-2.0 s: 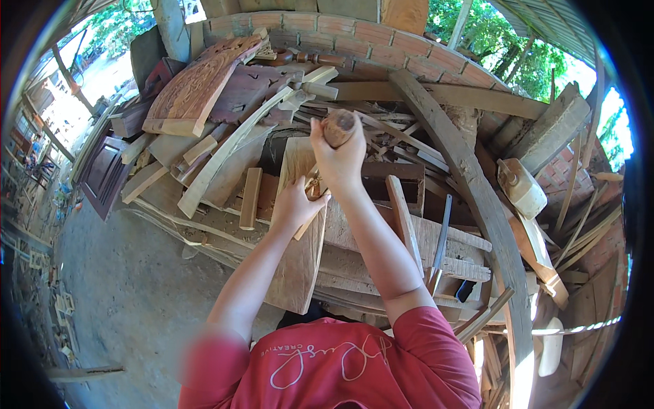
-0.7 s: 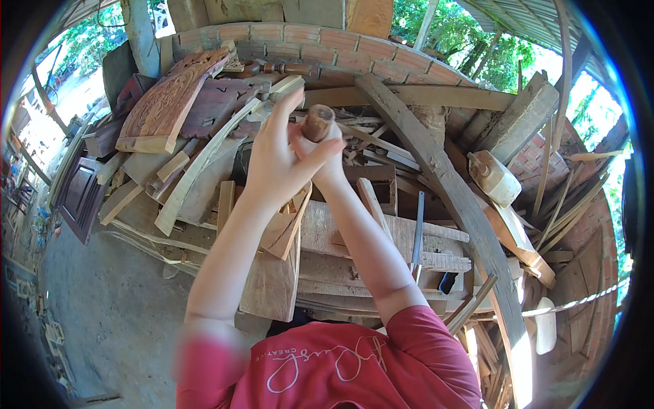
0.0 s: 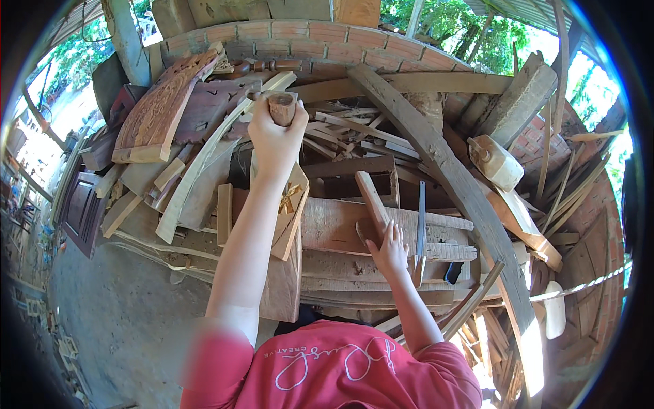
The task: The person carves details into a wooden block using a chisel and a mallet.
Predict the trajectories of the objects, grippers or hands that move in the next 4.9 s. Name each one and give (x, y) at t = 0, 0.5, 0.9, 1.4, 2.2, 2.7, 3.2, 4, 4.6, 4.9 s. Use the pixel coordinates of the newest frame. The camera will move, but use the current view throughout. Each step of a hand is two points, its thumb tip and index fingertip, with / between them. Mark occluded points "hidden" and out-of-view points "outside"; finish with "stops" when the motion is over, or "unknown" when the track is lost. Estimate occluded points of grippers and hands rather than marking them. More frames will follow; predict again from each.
wood-handled chisel: (282, 121) (297, 125) (309, 127) (318, 129) (312, 135) (309, 135) (311, 139) (309, 152) stops
wooden bar mallet: (375, 210) (376, 213) (459, 131) (353, 114) (351, 123) (366, 109) (491, 94) (412, 150) (366, 211) (363, 214)
left hand: (300, 103)/(285, 103) (315, 108)/(299, 106) (328, 115)/(314, 114) (337, 123)/(322, 118) (333, 130)/(318, 125) (326, 134)/(312, 125) (328, 139)/(313, 130) (329, 152)/(313, 139) (326, 153)/(314, 145) (327, 159)/(313, 146)
right hand: (368, 242)/(393, 222) (388, 241)/(403, 237) (443, 172)/(440, 172) (411, 182)/(420, 142) (406, 191)/(416, 155) (418, 179)/(431, 140) (431, 169)/(438, 132) (407, 199)/(417, 180) (380, 242)/(393, 227) (373, 219)/(385, 195)

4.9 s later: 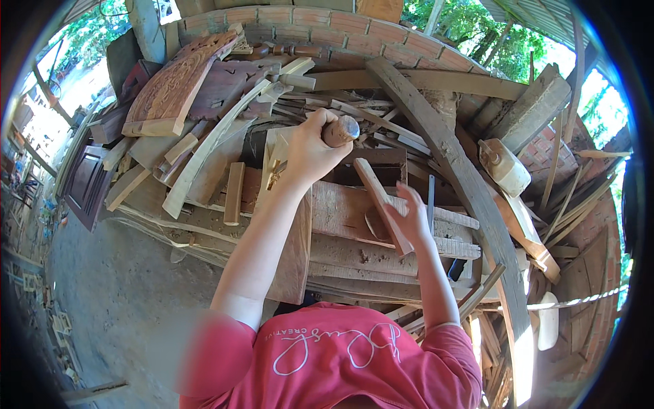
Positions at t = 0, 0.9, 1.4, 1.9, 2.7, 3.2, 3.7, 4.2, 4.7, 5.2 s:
wood-handled chisel: (331, 137) (332, 168) (343, 188) (339, 179) (319, 151) (328, 156) (322, 161) (328, 151) (321, 151) (330, 160)
small carved wooden block: (275, 174) (277, 185) (275, 185) (276, 184) (276, 182) (274, 182) (274, 182) (276, 180) (277, 181) (293, 194)
left hand: (346, 142)/(333, 128) (291, 197)/(260, 178) (292, 197)/(262, 181) (292, 197)/(263, 180) (293, 198)/(264, 181) (291, 197)/(262, 182) (291, 198)/(262, 182) (292, 197)/(263, 182) (292, 196)/(264, 181) (311, 210)/(279, 191)
right hand: (383, 207)/(396, 185) (368, 159)/(367, 155) (378, 194)/(377, 192) (382, 176)/(382, 176) (343, 149)/(353, 124) (360, 146)/(375, 136) (357, 164)/(368, 146) (360, 149)/(372, 132) (350, 145)/(361, 127) (346, 153)/(365, 122)

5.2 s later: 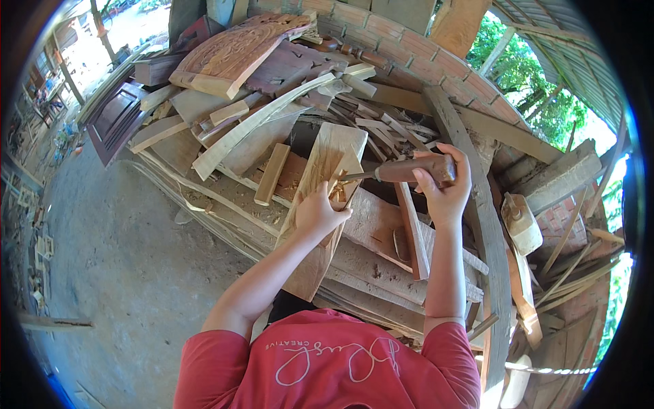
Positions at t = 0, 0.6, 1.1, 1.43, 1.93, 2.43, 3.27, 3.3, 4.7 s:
wood-handled chisel: (395, 172) (403, 148) (391, 156) (393, 150) (401, 151) (406, 158) (405, 170) (402, 169) (390, 172)
wooden bar mallet: (412, 227) (412, 227) (412, 227) (409, 221) (551, 206) (562, 207) (479, 187) (453, 180) (420, 220)
small carved wooden block: (338, 192) (356, 208) stops
left hand: (349, 213)/(322, 185) (379, 174)/(375, 135) (409, 161)/(400, 149) (413, 158)/(404, 148) (416, 154)/(409, 138) (414, 167)/(409, 154) (410, 179)/(404, 167) (407, 179)/(402, 166) (396, 179)/(392, 167)
right hand: (413, 170)/(437, 147) (389, 152)/(418, 129) (425, 202)/(450, 182) (402, 245)/(421, 240) (498, 228)/(506, 216) (491, 229)/(513, 203) (481, 229)/(495, 210) (470, 228)/(482, 210) (416, 250)/(429, 241)

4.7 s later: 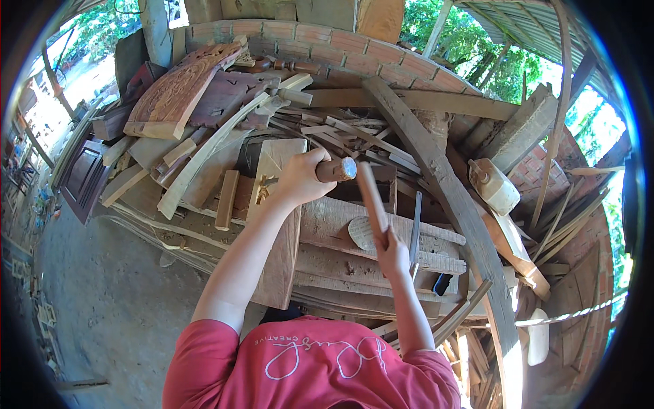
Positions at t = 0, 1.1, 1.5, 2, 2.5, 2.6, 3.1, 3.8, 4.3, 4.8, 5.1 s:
wood-handled chisel: (324, 172) (321, 196) (340, 198) (345, 212) (352, 208) (353, 202) (343, 189) (334, 166) (316, 157) (334, 169) (331, 175)
wooden bar mallet: (374, 209) (364, 224) stops
small carved wooden block: (264, 190) (266, 197) (284, 201) (283, 197) stops
left hand: (331, 176)/(324, 166) (284, 217)/(253, 195) (297, 223)/(272, 203) stops
right hand: (379, 239)/(390, 227) (347, 207)/(355, 188) (366, 222)/(368, 190) (375, 236)/(375, 212) (385, 214)/(396, 204) (391, 205)/(403, 197) (398, 178)/(401, 163) (380, 138)/(382, 146) (347, 127)/(352, 133) (382, 142)/(377, 158) (380, 157)/(379, 162)

